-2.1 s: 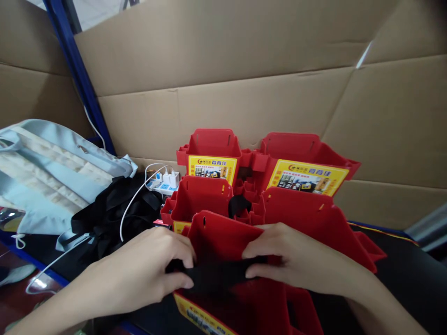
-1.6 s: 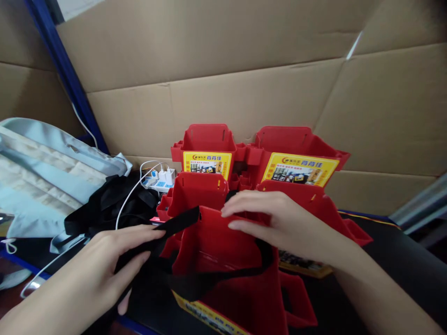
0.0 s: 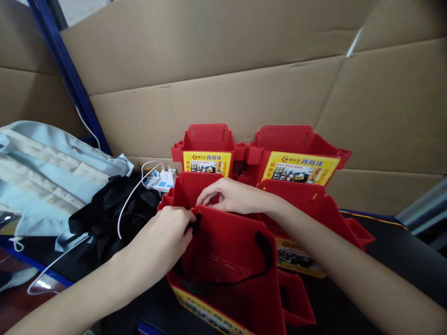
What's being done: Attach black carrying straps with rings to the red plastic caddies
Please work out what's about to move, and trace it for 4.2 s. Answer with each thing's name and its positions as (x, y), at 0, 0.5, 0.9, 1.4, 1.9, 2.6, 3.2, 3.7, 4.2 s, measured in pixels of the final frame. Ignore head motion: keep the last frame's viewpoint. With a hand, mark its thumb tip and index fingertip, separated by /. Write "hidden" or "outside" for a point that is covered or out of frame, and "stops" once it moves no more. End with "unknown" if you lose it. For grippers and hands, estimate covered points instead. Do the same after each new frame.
black strap with metal rings: (199, 287) (188, 268) (211, 248) (206, 274) (197, 282) (171, 262) (173, 260) (147, 258) (166, 220)
left hand: (187, 227)/(196, 225) (199, 206)/(201, 203) (192, 211)/(196, 214) (194, 208)/(198, 207) (191, 221)/(194, 226) (190, 210)/(187, 222) (183, 252)/(186, 234) (141, 248)/(138, 264) (160, 225)/(168, 220)
right hand: (210, 210)/(197, 209) (207, 200)/(198, 208) (245, 177)/(234, 180) (242, 184)/(225, 182) (209, 202)/(202, 210) (211, 205)/(199, 211) (212, 203)/(203, 204) (226, 216)/(192, 213) (201, 209)/(195, 212)

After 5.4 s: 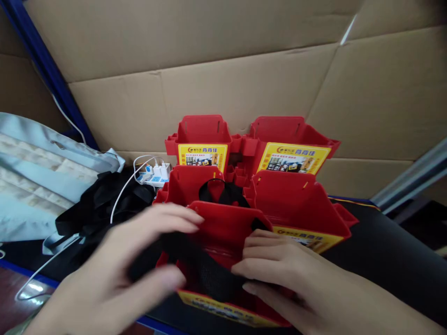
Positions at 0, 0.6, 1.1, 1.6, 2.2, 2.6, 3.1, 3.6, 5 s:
red plastic caddy with yellow label: (225, 265) (225, 265) (225, 265) (225, 265) (221, 262) (220, 262) (223, 262) (222, 261) (218, 257)
black strap with metal rings: (203, 264) (212, 276) (216, 252) (179, 269) (172, 263) (185, 223) (266, 272) (269, 273) (260, 273)
left hand: (172, 257)/(189, 221) (137, 232)/(128, 243) (174, 226)/(166, 233) (168, 217)/(176, 224) (177, 210)/(186, 228) (186, 223)/(199, 219) (187, 223)/(196, 222) (188, 222)/(197, 217) (183, 218)/(192, 217)
right hand: (250, 278)/(242, 293) outside (263, 285)/(287, 326) outside/(276, 324) (204, 197)/(192, 186) (198, 208)/(195, 210) (207, 206)/(195, 206) (206, 207)/(193, 207) (202, 196)/(195, 200)

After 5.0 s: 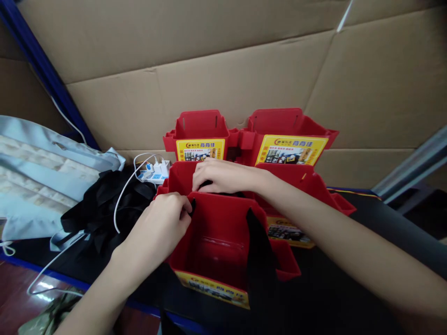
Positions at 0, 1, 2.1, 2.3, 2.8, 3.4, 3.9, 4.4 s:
red plastic caddy with yellow label: (219, 249) (223, 249) (224, 252) (222, 253) (226, 262) (227, 249) stops
black strap with metal rings: (258, 261) (256, 257) (217, 174) (216, 173) (229, 172) (232, 163) (225, 167) (226, 177)
left hand: (183, 212)/(191, 211) (182, 219)/(196, 205) (183, 209)/(191, 195) (184, 208)/(190, 197) (193, 206)/(196, 208) (234, 143)/(232, 122) (193, 168)/(193, 155) (191, 147)/(190, 157)
right hand: (200, 190)/(194, 195) (212, 179)/(200, 174) (238, 144)/(233, 144) (242, 141)/(239, 141) (265, 127)/(258, 126) (238, 141)/(228, 138) (280, 159)/(267, 159) (255, 177)/(241, 171)

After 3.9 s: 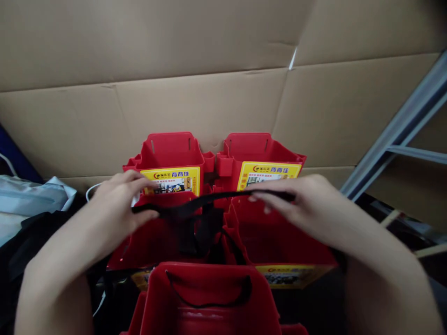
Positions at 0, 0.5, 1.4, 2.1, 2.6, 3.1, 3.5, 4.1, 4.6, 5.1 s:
black strap with metal rings: (199, 205) (202, 218) (202, 236) (212, 219) (207, 196) (190, 204) (189, 184) (208, 231) (208, 212) (204, 207)
left hand: (159, 208)/(159, 189) (156, 181)/(155, 193) (156, 154)/(161, 180) (194, 175)/(197, 198) (160, 166)/(151, 167) (97, 161)/(95, 150) (97, 157)/(97, 148) (172, 199)/(175, 200) (189, 217)/(200, 210) (210, 232)/(214, 213)
right hand: (259, 193)/(246, 192) (234, 211)/(218, 203) (220, 229)/(207, 227) (240, 195)/(225, 194) (250, 209)/(236, 204) (252, 231)/(222, 212) (246, 190)/(227, 176) (237, 202)/(224, 199) (238, 205)/(245, 215) (212, 223)/(208, 217)

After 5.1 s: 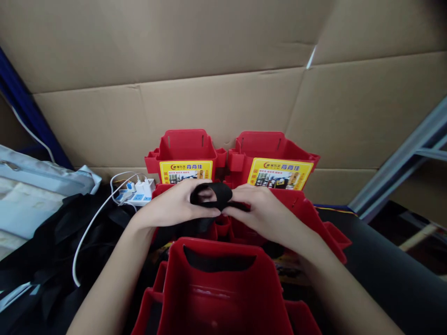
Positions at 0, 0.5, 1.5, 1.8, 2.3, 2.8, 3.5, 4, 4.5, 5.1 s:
black strap with metal rings: (217, 195) (215, 198) (217, 193) (212, 184) (233, 203) (232, 201) (218, 190) (218, 193) (215, 195) (224, 185)
left hand: (221, 216)/(225, 201) (213, 210)/(219, 193) (209, 164)/(206, 185) (216, 185)/(215, 164) (217, 209)/(226, 203) (226, 197)/(217, 200) (209, 185)/(211, 181) (211, 191)/(229, 181) (215, 198)/(229, 188) (213, 188)/(208, 195)
right hand: (224, 209)/(219, 205) (247, 221)/(230, 189) (224, 191)/(220, 189) (228, 189)/(226, 181) (229, 187)/(225, 186) (231, 191)/(224, 183) (229, 180)/(221, 187) (228, 182)/(231, 183) (227, 186)/(230, 186) (231, 182)/(238, 177)

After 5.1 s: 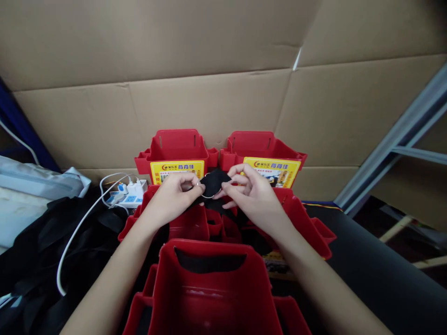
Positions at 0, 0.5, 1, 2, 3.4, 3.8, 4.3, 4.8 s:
black strap with metal rings: (214, 184) (219, 199) (221, 199) (218, 200) (223, 197) (220, 201) (222, 207) (208, 197)
left hand: (204, 187)/(199, 195) (213, 198)/(205, 207) (212, 200)/(208, 210) (208, 192)/(207, 204) (211, 197)/(219, 200) (217, 203)/(213, 205) (219, 207)/(218, 204) (197, 186)/(192, 191)
right hand: (222, 181)/(229, 176) (220, 197)/(220, 189) (227, 194)/(221, 190) (226, 194)/(217, 196) (222, 197)/(216, 194) (219, 200)/(223, 203) (219, 207)/(220, 205) (220, 198)/(223, 202)

